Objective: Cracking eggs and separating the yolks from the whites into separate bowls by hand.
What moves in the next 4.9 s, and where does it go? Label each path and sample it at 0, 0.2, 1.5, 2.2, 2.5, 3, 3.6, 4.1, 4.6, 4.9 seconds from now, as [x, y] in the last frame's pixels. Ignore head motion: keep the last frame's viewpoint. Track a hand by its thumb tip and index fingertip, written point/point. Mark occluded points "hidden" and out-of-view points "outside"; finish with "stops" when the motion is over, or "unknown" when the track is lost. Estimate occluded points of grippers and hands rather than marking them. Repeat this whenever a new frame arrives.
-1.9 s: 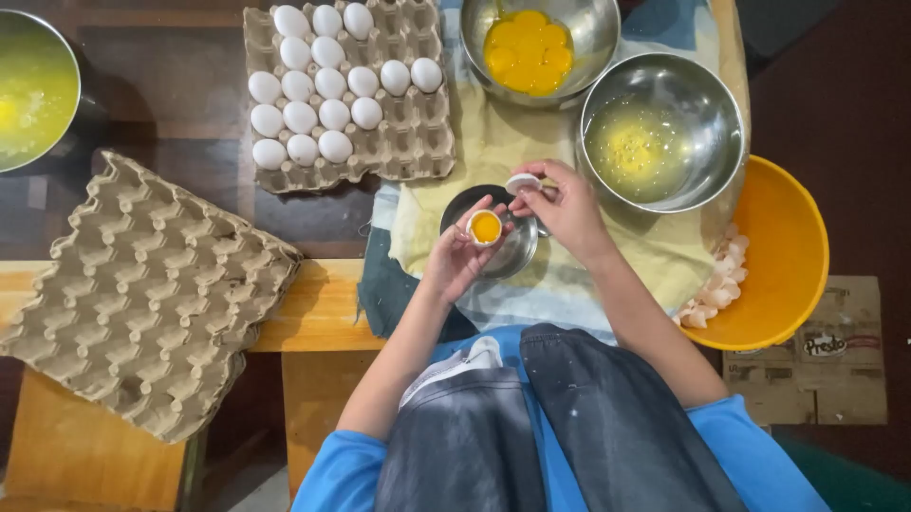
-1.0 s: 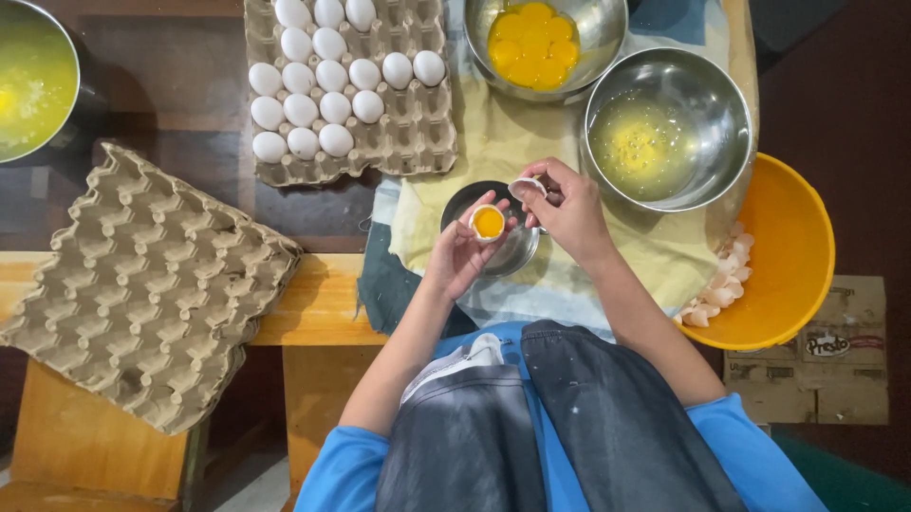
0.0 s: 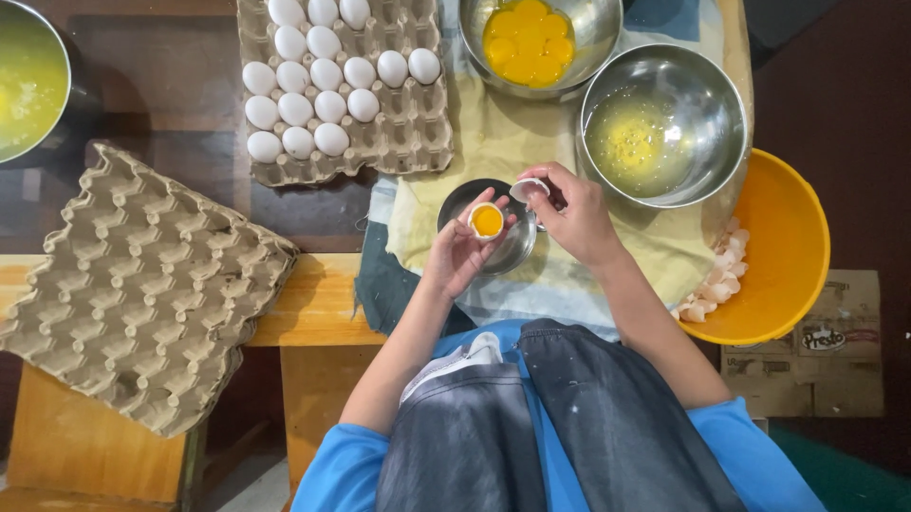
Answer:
small eggshell half: [530, 189] [536, 191] [783, 218] hidden hidden hidden hidden hidden hidden hidden
large eggshell half: [485, 222] [486, 223] [481, 218] [486, 217] [484, 219] [481, 227] [493, 210] [512, 190] [495, 206] [531, 194]
left hand: [471, 233]/[490, 191] [471, 234]/[491, 192] [471, 228]/[489, 190] [476, 226]/[491, 188] [470, 234]/[488, 189] [459, 219]/[488, 192] [472, 204]/[490, 205] stops
right hand: [532, 192]/[524, 179] [536, 194]/[527, 179] [753, 231]/[777, 208] [721, 203]/[723, 202] [500, 250]/[512, 252] [489, 246]/[487, 244] [514, 213]/[503, 221] [535, 193]/[536, 207] [514, 209]/[510, 218] [552, 201]/[545, 199]

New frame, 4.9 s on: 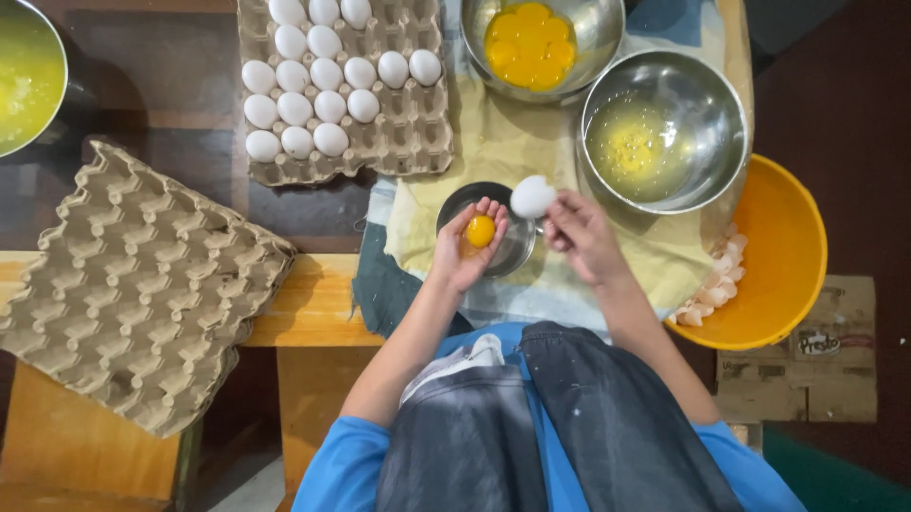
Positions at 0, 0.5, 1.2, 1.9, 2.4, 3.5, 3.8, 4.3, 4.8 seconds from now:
large eggshell half: [532, 196] [546, 208] [520, 221] [568, 182] [719, 173] [801, 215] hidden hidden hidden
right hand: [553, 204]/[546, 201] [558, 223]/[557, 215] [527, 244]/[523, 237] [595, 195]/[579, 200] [715, 201]/[712, 192] [819, 230]/[874, 201] [631, 181]/[625, 165] [525, 177]/[495, 168] [521, 183]/[487, 178]

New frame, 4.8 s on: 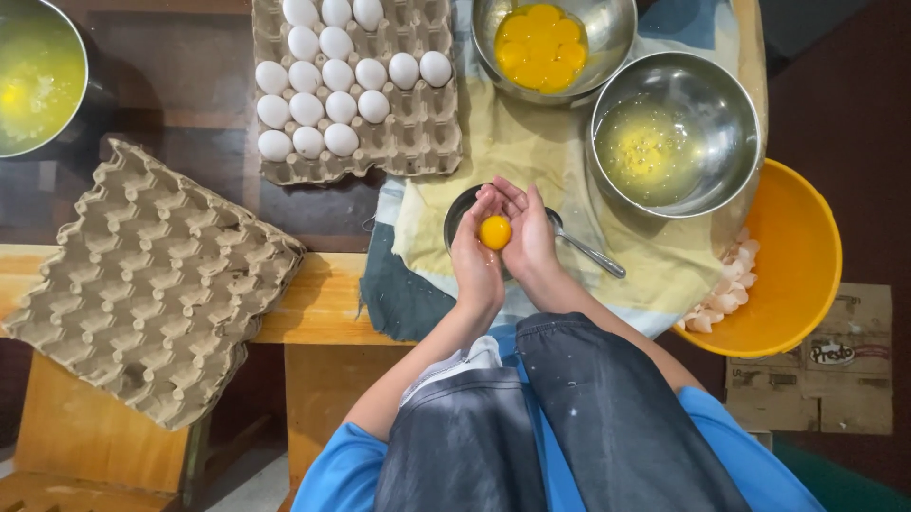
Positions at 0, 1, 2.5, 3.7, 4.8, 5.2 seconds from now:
egg yolk: [495, 232] [517, 216] [522, 219] [515, 236] stops
left hand: [470, 212]/[490, 192] [470, 225]/[499, 200] [511, 219]/[497, 234] [503, 276]/[501, 219] [433, 207]/[486, 226] [385, 225]/[452, 238]
right hand: [532, 185]/[498, 179] [532, 176]/[515, 190] [525, 183]/[524, 197] [519, 205]/[514, 218] stops

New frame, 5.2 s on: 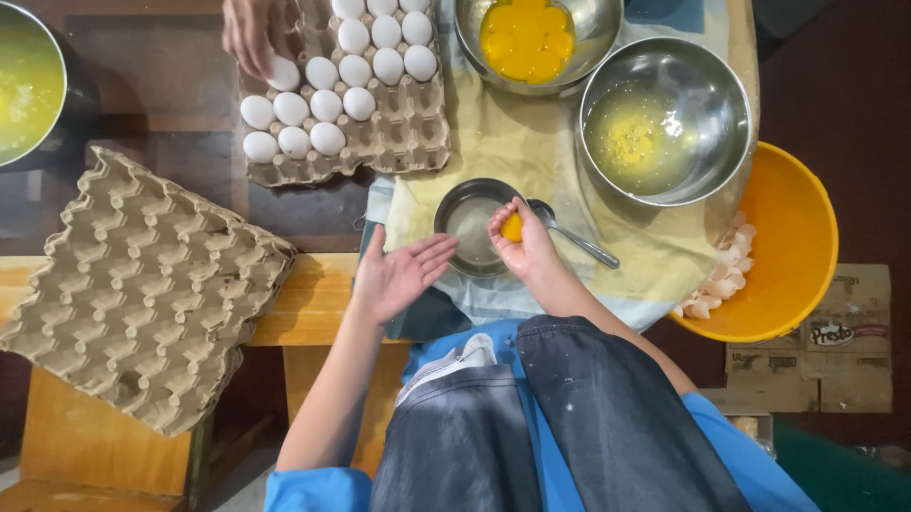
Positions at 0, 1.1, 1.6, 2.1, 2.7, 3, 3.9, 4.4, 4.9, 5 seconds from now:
egg yolk: [512, 226] [512, 218] [496, 232] [484, 227] [504, 99] [546, 16] hidden hidden hidden hidden
left hand: [377, 224]/[446, 235] [493, 197]/[500, 208] [490, 197]/[512, 196] [478, 195]/[490, 198] [509, 61]/[506, 80] outside/[556, 16] [531, 11]/outside [516, 4]/[530, 1] outside outside
right hand: [514, 197]/[513, 209] [523, 169]/[508, 193] [543, 165]/[524, 190] [550, 182]/[536, 198] [558, 199]/[545, 214] [569, 204]/[559, 220] [573, 204]/[564, 219] [571, 205]/[560, 217] [559, 201]/[560, 210] [552, 194]/[552, 206]

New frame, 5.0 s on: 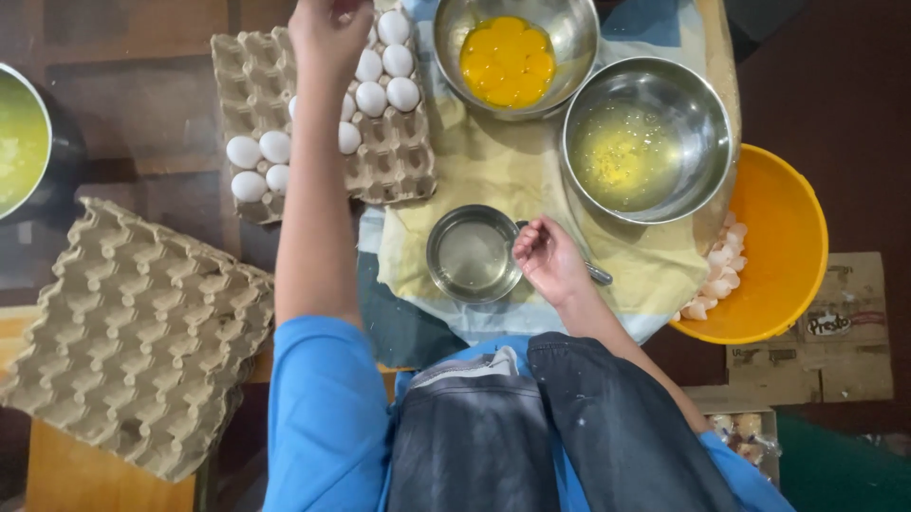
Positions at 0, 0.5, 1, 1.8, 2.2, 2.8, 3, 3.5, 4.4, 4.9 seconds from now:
metal spoon: [588, 269] [588, 269] [588, 269] [557, 251] [559, 255] [546, 236] [535, 247] [501, 266] [544, 233] hidden
white egg: [403, 94] [403, 94] [403, 94] [403, 94] [408, 94] [474, 207] [475, 230] [475, 242] [475, 239] [482, 246]
left hand: [369, 9]/[361, 15] [476, 273]/[473, 222] [433, 321]/[447, 274] [387, 101]/[397, 78] [388, 103]/[408, 77] [476, 211]/[473, 184] [475, 231]/[472, 205] [474, 242]/[473, 216] [473, 244]/[475, 215] [482, 258]/[482, 220]
right hand: [538, 215]/[537, 227] [457, 265]/[464, 236] [506, 303]/[484, 265] [566, 262]/[574, 256] [570, 269]/[579, 267] [556, 255]/[546, 240] [538, 260]/[537, 256] [518, 273]/[511, 262] [550, 251]/[548, 240] [518, 259]/[514, 229]

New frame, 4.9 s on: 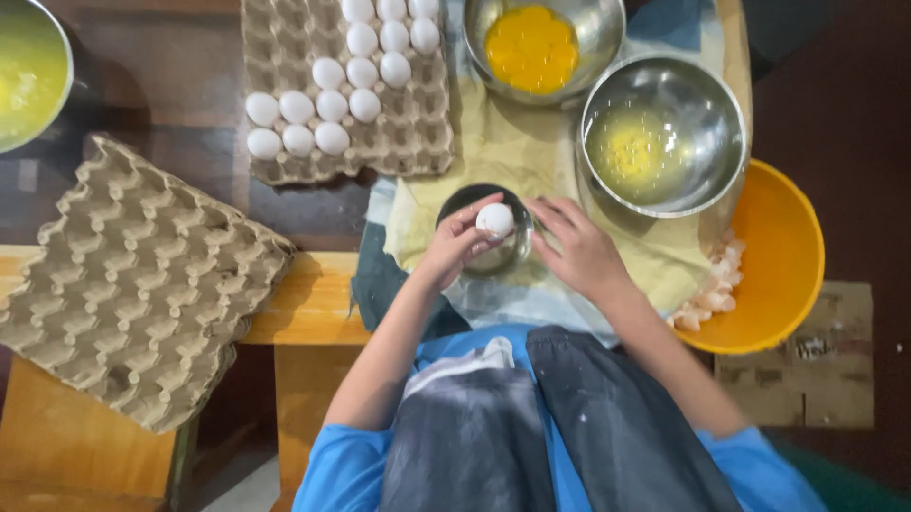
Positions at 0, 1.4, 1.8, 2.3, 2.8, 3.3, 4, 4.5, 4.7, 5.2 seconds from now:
white egg: [495, 220] [493, 225] [486, 228] [484, 232] [483, 232] [478, 230] stops
jagged eggshell half: hidden hidden [505, 211] [514, 210] [515, 206] [526, 199] [549, 189] [654, 227] [684, 233] [787, 256]
left hand: [493, 234]/[496, 198] [491, 236]/[501, 201] [479, 237]/[493, 202] [471, 238]/[494, 200] [470, 239]/[494, 200] [464, 239]/[488, 200] [461, 234]/[486, 194] [457, 234]/[482, 194] [457, 235]/[482, 196] [463, 230]/[483, 197]
right hand: [529, 238]/[527, 208] [496, 236]/[491, 213] [501, 223]/[493, 197] [519, 208]/[510, 187] [520, 205]/[513, 184] [529, 197]/[520, 168] [565, 182]/[545, 160] [675, 214]/[657, 199] [706, 224]/[694, 207] [809, 240]/[804, 240]

